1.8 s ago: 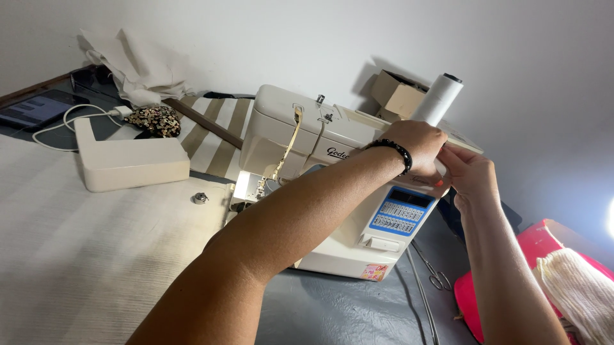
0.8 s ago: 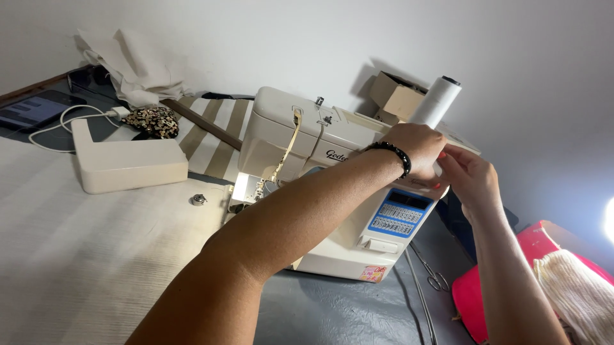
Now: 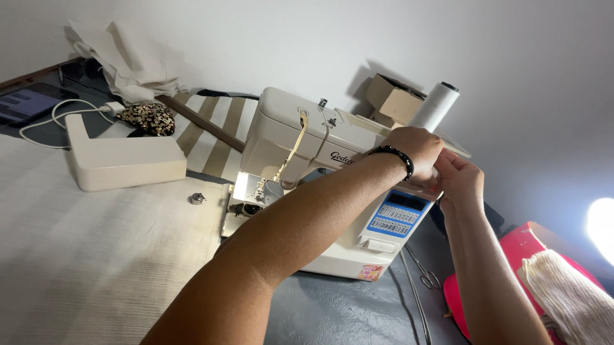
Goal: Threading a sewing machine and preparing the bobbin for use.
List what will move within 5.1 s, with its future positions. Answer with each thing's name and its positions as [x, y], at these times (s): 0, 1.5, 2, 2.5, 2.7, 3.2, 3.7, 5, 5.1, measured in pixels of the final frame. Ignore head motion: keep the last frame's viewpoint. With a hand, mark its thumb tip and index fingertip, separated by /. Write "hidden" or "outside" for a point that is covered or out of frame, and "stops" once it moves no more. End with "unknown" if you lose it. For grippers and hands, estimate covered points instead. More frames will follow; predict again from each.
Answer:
right hand: [425, 151]/[427, 153] [423, 149]/[428, 147] [427, 152]/[431, 154] [426, 155]/[428, 150] [431, 155]/[434, 149] [429, 154]/[434, 151] [428, 154]/[434, 152] [450, 165]/[441, 145] [449, 165]/[440, 144]

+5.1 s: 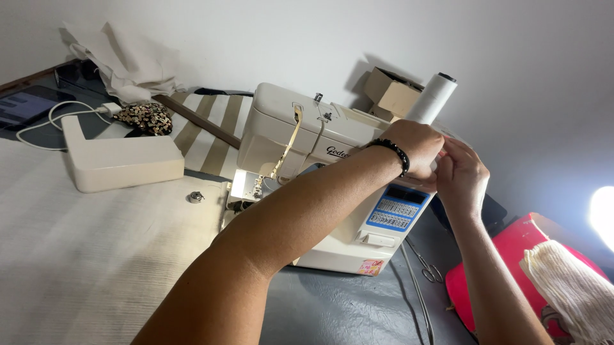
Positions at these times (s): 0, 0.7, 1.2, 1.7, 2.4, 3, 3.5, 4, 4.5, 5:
left hand: [430, 176]/[426, 157] [435, 184]/[428, 151] [436, 184]/[427, 152] [433, 184]/[427, 154] [431, 179]/[437, 134] [413, 188]/[419, 164] [396, 171]/[405, 147] [410, 182]/[411, 150] [405, 168]/[394, 156] [396, 158]/[388, 138]
right hand: [449, 158]/[440, 137] [431, 144]/[441, 145] [427, 146]/[431, 148] [431, 146]/[431, 152] [426, 138]/[439, 137] [430, 134]/[431, 144] [456, 150]/[424, 174] [435, 189]/[439, 163] [447, 159]/[418, 182] [467, 175]/[431, 170]

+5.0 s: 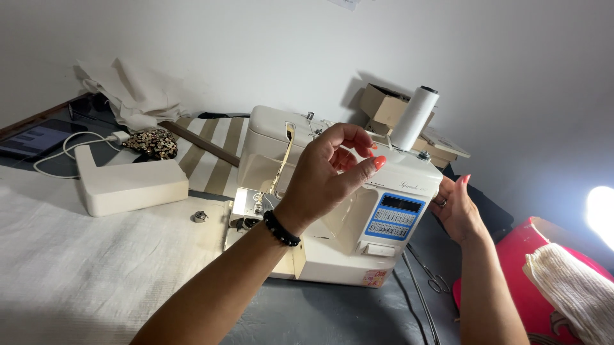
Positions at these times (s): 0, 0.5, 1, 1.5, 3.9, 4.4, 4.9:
left hand: [380, 163]/[372, 145] [389, 173]/[386, 152] [386, 181]/[385, 162] [386, 183]/[385, 163] [304, 306]/[304, 303] [355, 296]/[354, 293] [377, 273]/[376, 268]
right hand: [459, 178]/[426, 175] [431, 190]/[419, 175] [445, 163]/[419, 195] [442, 194]/[442, 180] unknown

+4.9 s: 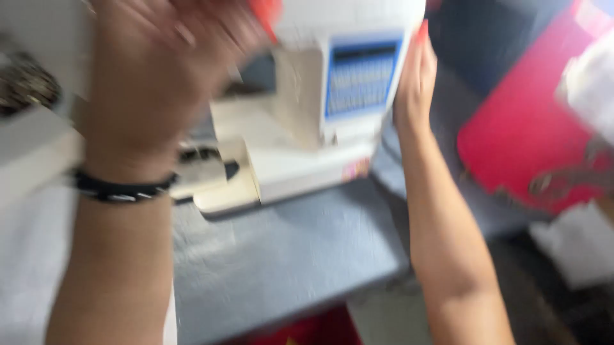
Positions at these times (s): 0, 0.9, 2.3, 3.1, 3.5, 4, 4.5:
left hand: [313, 95]/[310, 86] outside outside [222, 4]/outside [237, 11]/outside [274, 25]/[239, 9] [279, 17]/[219, 17]

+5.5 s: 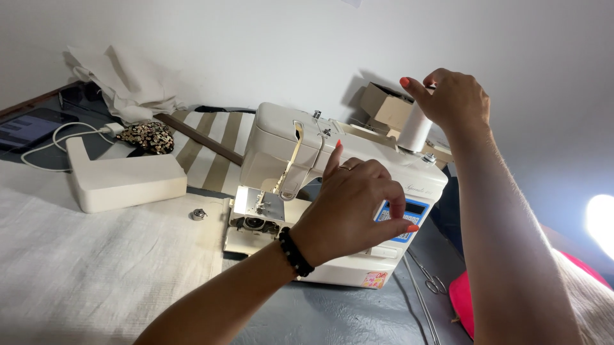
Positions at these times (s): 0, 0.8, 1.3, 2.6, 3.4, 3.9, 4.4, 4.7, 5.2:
white thread spool: [418, 123] [423, 128] [419, 123] [423, 125] [423, 127] [432, 130] [423, 122] [432, 132] [424, 126]
left hand: [415, 232]/[395, 223] [415, 242]/[394, 232] [421, 256]/[399, 237] [413, 255]/[393, 244] [425, 274]/[400, 257] [427, 273]/[405, 258] [429, 276]/[405, 258] [432, 279]/[406, 260] [432, 280]/[408, 263]
right hand: [404, 79]/[428, 86] [409, 83]/[426, 94] [409, 82]/[425, 94] [422, 83]/[429, 92] [413, 82]/[431, 95] [413, 86]/[429, 95] [434, 80]/[433, 80] [430, 83]/[428, 86] [409, 84]/[428, 87]

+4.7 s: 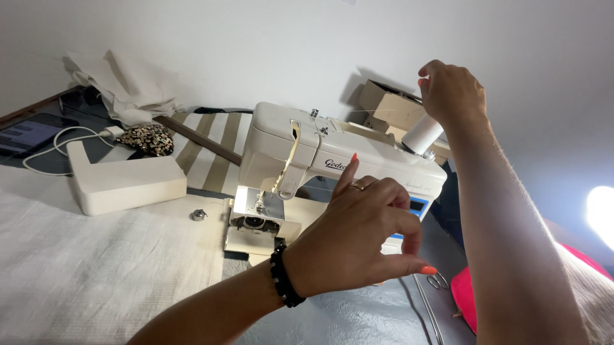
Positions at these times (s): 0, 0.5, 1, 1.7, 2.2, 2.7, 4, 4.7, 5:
white thread spool: [429, 128] [421, 123] [419, 120] [429, 131] [414, 118] [422, 127] [424, 124] [421, 127] [426, 130]
left hand: [428, 274]/[402, 256] [427, 275]/[405, 258] [426, 274]/[397, 258] [427, 284]/[403, 264] [432, 288]/[404, 268] [425, 284]/[400, 266] [430, 299]/[401, 275] [432, 304]/[404, 283] [431, 305]/[402, 284]
right hand: [425, 80]/[424, 82] [405, 82]/[424, 84] [404, 84]/[424, 84] [403, 87]/[425, 80] stops

